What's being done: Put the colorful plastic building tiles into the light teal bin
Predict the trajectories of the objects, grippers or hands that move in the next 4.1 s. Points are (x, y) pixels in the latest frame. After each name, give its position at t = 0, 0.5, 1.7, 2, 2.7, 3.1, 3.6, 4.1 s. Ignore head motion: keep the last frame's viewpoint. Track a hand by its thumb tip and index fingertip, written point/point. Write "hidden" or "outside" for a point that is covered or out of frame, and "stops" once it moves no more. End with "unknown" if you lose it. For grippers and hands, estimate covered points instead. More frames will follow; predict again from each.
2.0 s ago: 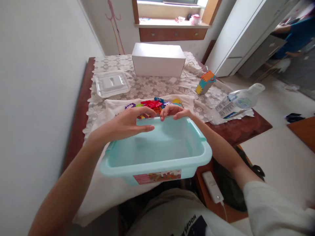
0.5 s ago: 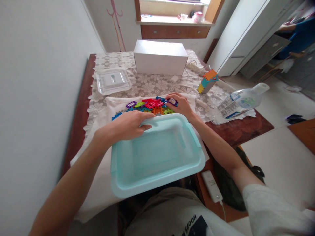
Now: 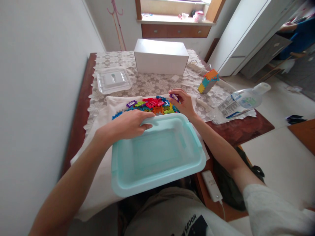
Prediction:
purple frame tile: (175, 98) (177, 103) (174, 155) stops
solid yellow tile: hidden (178, 114) (153, 147) stops
red window tile: hidden hidden hidden hidden (170, 93) (168, 122) (147, 142) (147, 142)
blue window tile: hidden hidden hidden hidden (175, 98) (176, 121) (169, 143) (169, 143)
left hand: (152, 126)/(155, 120) (152, 126)/(155, 121) (152, 126)/(152, 124) (152, 126)/(152, 124) (151, 126)/(152, 124) (153, 127)/(154, 124) (152, 127)/(152, 125) (152, 127)/(151, 125)
right hand: (168, 99)/(168, 95) (182, 107)/(173, 100) (164, 105)/(164, 104) (166, 103)/(166, 102) (179, 91)/(177, 95) (178, 116)/(172, 116) (162, 110)/(161, 100) (166, 107)/(163, 106)

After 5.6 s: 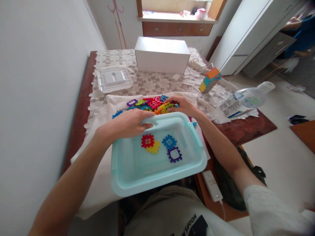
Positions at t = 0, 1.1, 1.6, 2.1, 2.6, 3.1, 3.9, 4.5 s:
lime green tile: hidden (172, 98) (181, 94) (178, 108) (176, 116) (176, 118) (172, 134) (172, 134)
yellow tile: hidden (168, 101) (177, 100) (175, 113) (174, 120) (176, 123) (160, 130) (160, 130)
right hand: (167, 110)/(164, 105) (169, 103)/(173, 98) (180, 96)/(180, 96) (178, 111)/(175, 108) (176, 118)/(169, 116) (177, 120)/(171, 119) (166, 114)/(161, 110) (164, 110)/(162, 107)

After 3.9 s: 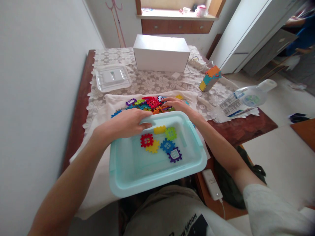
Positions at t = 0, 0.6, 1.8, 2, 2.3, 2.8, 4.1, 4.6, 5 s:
orange window tile: hidden (168, 105) (175, 115) (175, 126) (172, 153) stops
purple window tile: hidden hidden (178, 114) (180, 124) (173, 143) stops
orange frame tile: hidden hidden hidden hidden hidden hidden (173, 113) (156, 131) (156, 131)
lime green tile: hidden hidden hidden hidden hidden hidden (174, 120) (170, 135) (170, 135)
right hand: (166, 113)/(160, 109) (163, 109)/(161, 107) (178, 109)/(175, 104) (177, 120)/(176, 116) (166, 105)/(163, 101) (165, 115)/(162, 111) (172, 111)/(171, 105) (165, 104)/(161, 96) (162, 113)/(158, 105)

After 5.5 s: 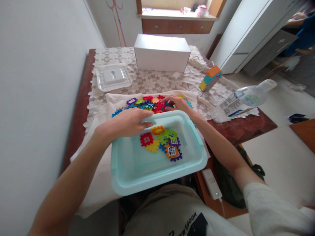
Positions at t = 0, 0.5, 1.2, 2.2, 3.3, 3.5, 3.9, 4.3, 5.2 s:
red window tile: (160, 106) (164, 100) (173, 119) (173, 135) stops
blue tile: hidden (170, 98) (170, 119) (165, 134) stops
red window tile: hidden hidden hidden hidden hidden hidden hidden (168, 108) (178, 112)
right hand: (164, 109)/(162, 104) (169, 99)/(171, 95) (174, 113)/(173, 110) (165, 105)/(162, 99) (163, 110)/(164, 110) (162, 111)/(160, 107) (163, 114)/(161, 111) (164, 115)/(162, 111) (179, 106)/(174, 102)

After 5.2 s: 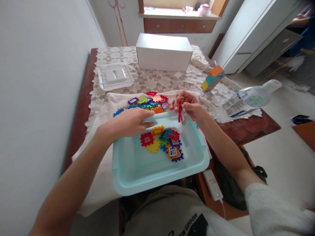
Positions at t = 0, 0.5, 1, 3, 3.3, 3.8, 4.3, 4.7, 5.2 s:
red window tile: (180, 112) (167, 135) stops
gray frame tile: (184, 116) (178, 131) (178, 131) (178, 131) (178, 131) (178, 131) (178, 131) hidden hidden
purple window tile: hidden hidden hidden hidden (172, 103) (178, 100) (180, 104) (174, 132) (174, 132)
right hand: (181, 106)/(176, 102) (169, 102)/(164, 102) (166, 114)/(163, 111) unknown

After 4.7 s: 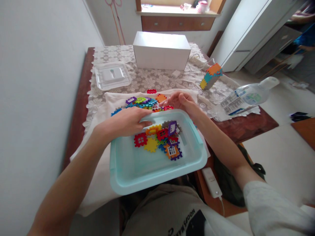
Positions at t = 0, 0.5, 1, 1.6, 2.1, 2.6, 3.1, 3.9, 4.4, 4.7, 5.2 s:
solid orange tile: hidden hidden hidden (171, 101) (166, 98) (181, 95) (175, 119) (146, 155) stops
red window tile: hidden hidden hidden hidden (176, 102) (184, 106) (184, 118) (178, 152) stops
blue and gray tiles: hidden hidden hidden hidden hidden hidden hidden hidden hidden (163, 107) (166, 96)
right hand: (177, 98)/(168, 103) (163, 114)/(158, 112) (164, 115)/(162, 114) (168, 104)/(167, 105) (169, 97)/(173, 96) (180, 97)/(180, 97) (179, 110)/(176, 113) (162, 113)/(157, 107) (162, 114)/(158, 111) (162, 113)/(157, 108) (170, 91)/(169, 92)

